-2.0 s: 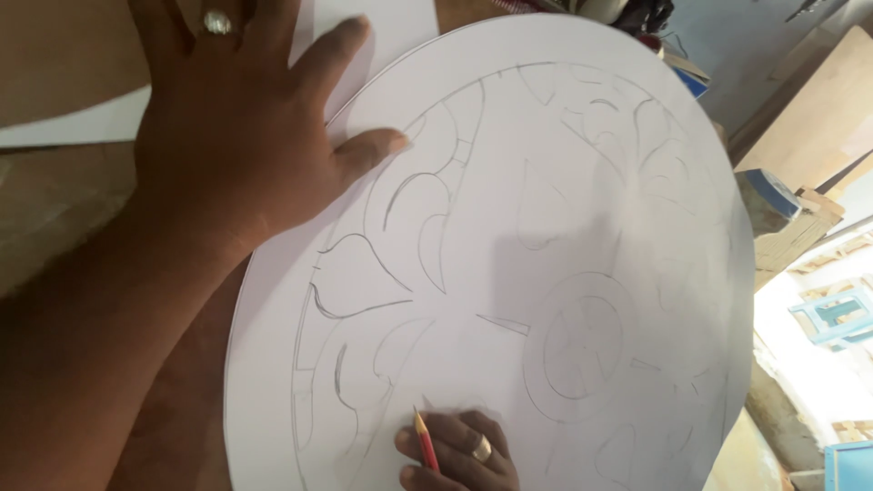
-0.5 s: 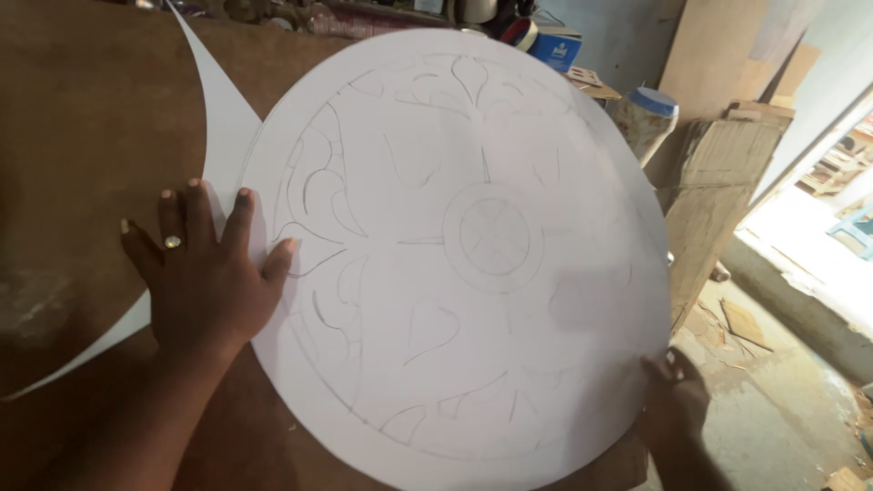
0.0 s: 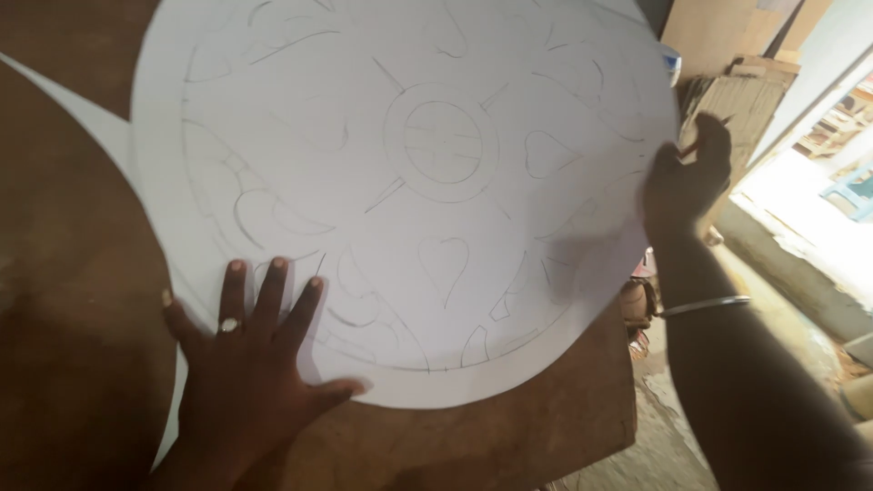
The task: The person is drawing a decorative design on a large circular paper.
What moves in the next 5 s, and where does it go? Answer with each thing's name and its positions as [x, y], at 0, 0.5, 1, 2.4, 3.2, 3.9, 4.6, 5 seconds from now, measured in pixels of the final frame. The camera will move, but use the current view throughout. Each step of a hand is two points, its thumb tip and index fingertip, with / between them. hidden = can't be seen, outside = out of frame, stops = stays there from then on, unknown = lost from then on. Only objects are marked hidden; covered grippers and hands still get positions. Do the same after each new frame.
large circular paper with pencil design: [436, 147] [411, 147] [407, 154] [402, 150] [403, 150] [404, 149] [411, 147] [414, 151]
red pencil: [698, 142] [466, 383] [455, 392] [448, 393] [448, 393] [463, 392] [432, 395] [432, 398]
left hand: [354, 386]/[309, 287] [365, 390]/[304, 296] [360, 390]/[300, 300] [358, 393]/[296, 302] [357, 392]/[297, 300] [354, 390]/[299, 300] [353, 392]/[302, 297] [357, 391]/[305, 296]
right hand: [673, 152]/[699, 122] [442, 381]/[430, 368] [426, 383]/[426, 379] [419, 384]/[421, 378] [422, 384]/[420, 378] [432, 382]/[426, 373] [403, 385]/[399, 378] [404, 385]/[400, 378]

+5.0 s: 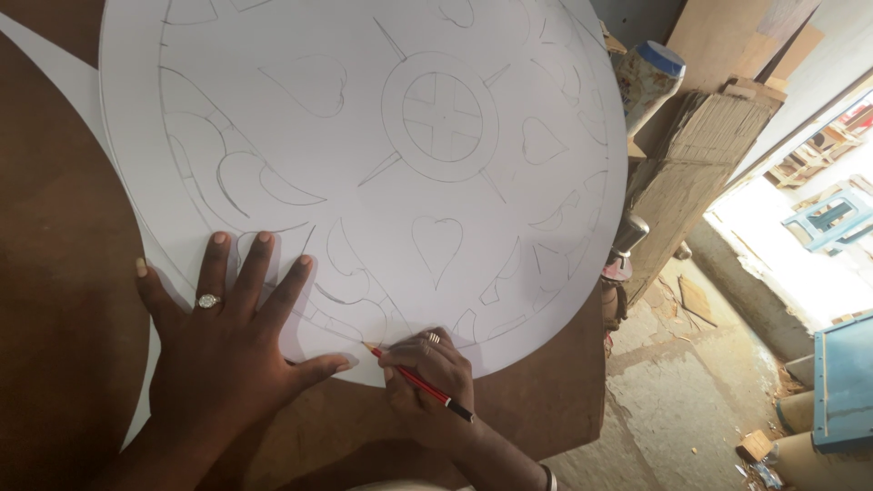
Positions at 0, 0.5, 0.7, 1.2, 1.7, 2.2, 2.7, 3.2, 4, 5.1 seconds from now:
large circular paper with pencil design: [435, 125] [438, 125] [441, 129] [446, 131] [470, 134] [431, 95] [377, 116] [377, 115] [372, 113] [371, 110]
red pencil: [420, 382] [458, 382] [505, 360] [530, 331] [483, 363] [532, 302] [498, 340] [520, 311] [510, 316] [509, 316]
left hand: [344, 366]/[301, 261] [347, 368]/[306, 266] [351, 371]/[312, 270] [346, 373]/[310, 269] [283, 265]/[245, 183] [315, 347]/[271, 276] [344, 395]/[309, 349] [345, 401]/[320, 330] [346, 394]/[316, 329] [345, 394]/[315, 329]
right hand: [392, 366]/[389, 359] [429, 363]/[423, 347] [478, 350]/[481, 326] [489, 359]/[514, 302] [450, 394]/[465, 334] [492, 330]/[514, 276] [471, 354]/[485, 311] [497, 304]/[493, 296] [486, 307]/[487, 300] [486, 305]/[486, 300]

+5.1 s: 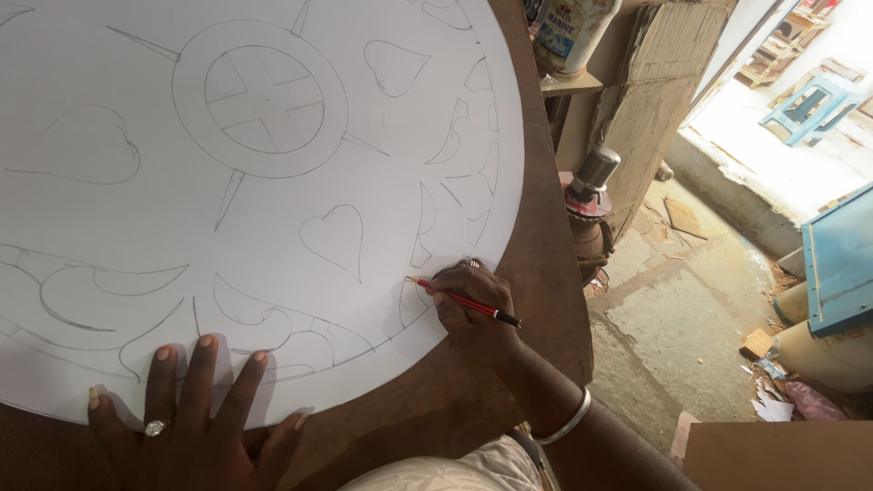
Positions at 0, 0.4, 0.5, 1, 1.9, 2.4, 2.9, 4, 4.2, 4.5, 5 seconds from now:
large circular paper with pencil design: [262, 109] [262, 110] [262, 110] [261, 110] [259, 110] [260, 110] [243, 118] stops
left hand: [299, 422]/[254, 360] [300, 423]/[255, 359] [300, 425]/[255, 360] [299, 422]/[254, 357] [298, 423]/[253, 357] [243, 191]/[198, 111] [204, 158]/[153, 83] [176, 151]/[122, 111] [176, 150]/[120, 111] [174, 150]/[117, 113] [169, 156]/[116, 114]

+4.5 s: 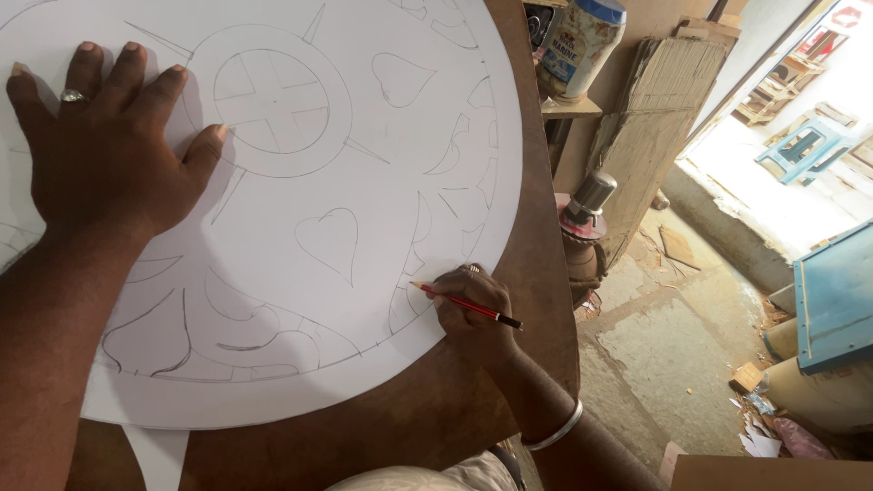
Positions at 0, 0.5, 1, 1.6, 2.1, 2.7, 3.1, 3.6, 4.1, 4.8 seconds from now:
red pencil: [468, 304] [467, 304] [466, 304] [466, 308] [488, 296] [508, 294] stops
left hand: [201, 139]/[151, 100] [195, 145]/[150, 101] [192, 146]/[149, 100] [189, 147]/[147, 102] [195, 142]/[146, 101] [190, 144]/[141, 102] [187, 142]/[140, 102] [180, 146]/[138, 104] stops
right hand: [443, 300]/[437, 293] [442, 298]/[438, 292] [444, 293]/[439, 289] [441, 299]/[437, 293] [463, 284]/[457, 275] [485, 281]/[478, 276] stops

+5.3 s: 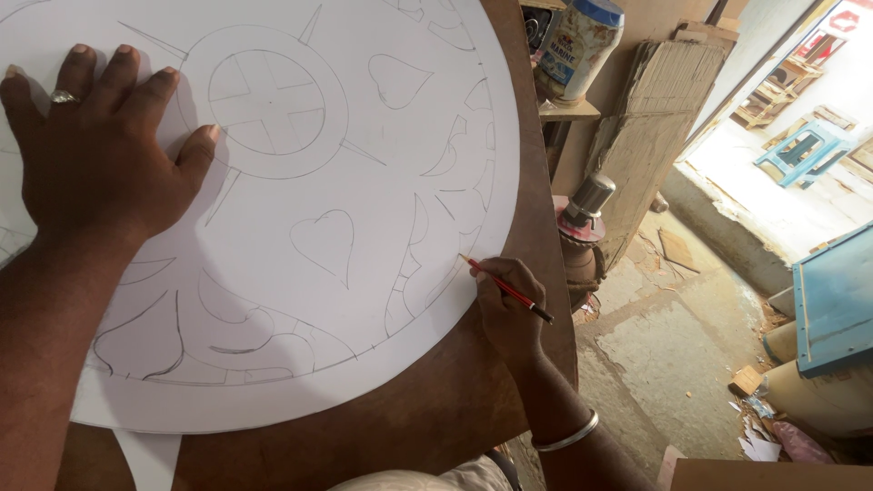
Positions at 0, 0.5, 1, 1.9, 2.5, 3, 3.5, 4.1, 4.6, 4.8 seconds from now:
large circular paper with pencil design: [266, 112] [266, 112] [271, 115] [319, 91] [333, 103] stops
red pencil: [507, 288] [514, 291] [484, 280] [401, 388] [389, 380] [403, 339] stops
left hand: [182, 147]/[140, 105] [188, 145]/[143, 102] [244, 184]/[175, 79] [281, 162]/[223, 83] [322, 220]/[298, 143] stops
right hand: [486, 276]/[482, 270] [491, 276]/[488, 268] [448, 298]/[468, 246] [377, 413]/[374, 361] [353, 385]/[338, 343] [374, 335]/[371, 326] [366, 334]/[366, 327] [369, 334]/[365, 327] [372, 332]/[366, 323] [374, 326]/[368, 323]

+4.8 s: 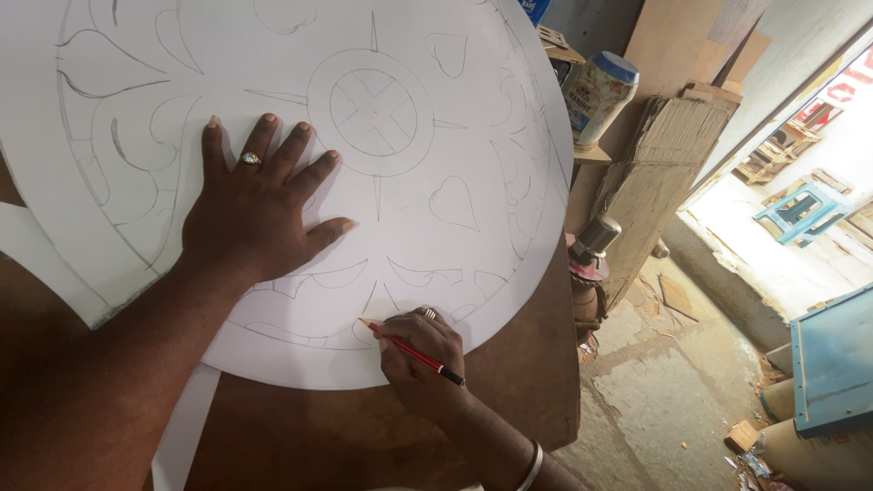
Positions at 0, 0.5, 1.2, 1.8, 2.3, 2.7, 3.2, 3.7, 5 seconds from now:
large circular paper with pencil design: [364, 120] [364, 120] [363, 120] [363, 120] [361, 121] [360, 122] [360, 122] [361, 120] [504, 226]
red pencil: [413, 352] [415, 349] [409, 354] [412, 355] [399, 385] [383, 412] [380, 413] [416, 311] [374, 357]
left hand: [345, 227]/[326, 156] [344, 226]/[325, 156] [344, 226]/[326, 156] [343, 226]/[324, 155] [342, 228]/[323, 157] [341, 227]/[321, 158] [342, 227]/[322, 157] [341, 226]/[322, 157] [303, 252]/[297, 179]
right hand: [389, 339]/[384, 335] [390, 333]/[386, 326] [383, 344]/[380, 337] [383, 345]/[381, 339] [369, 379]/[362, 373] [352, 409]/[341, 391] [353, 411]/[340, 393] [382, 336]/[384, 286] [330, 385]/[355, 322]

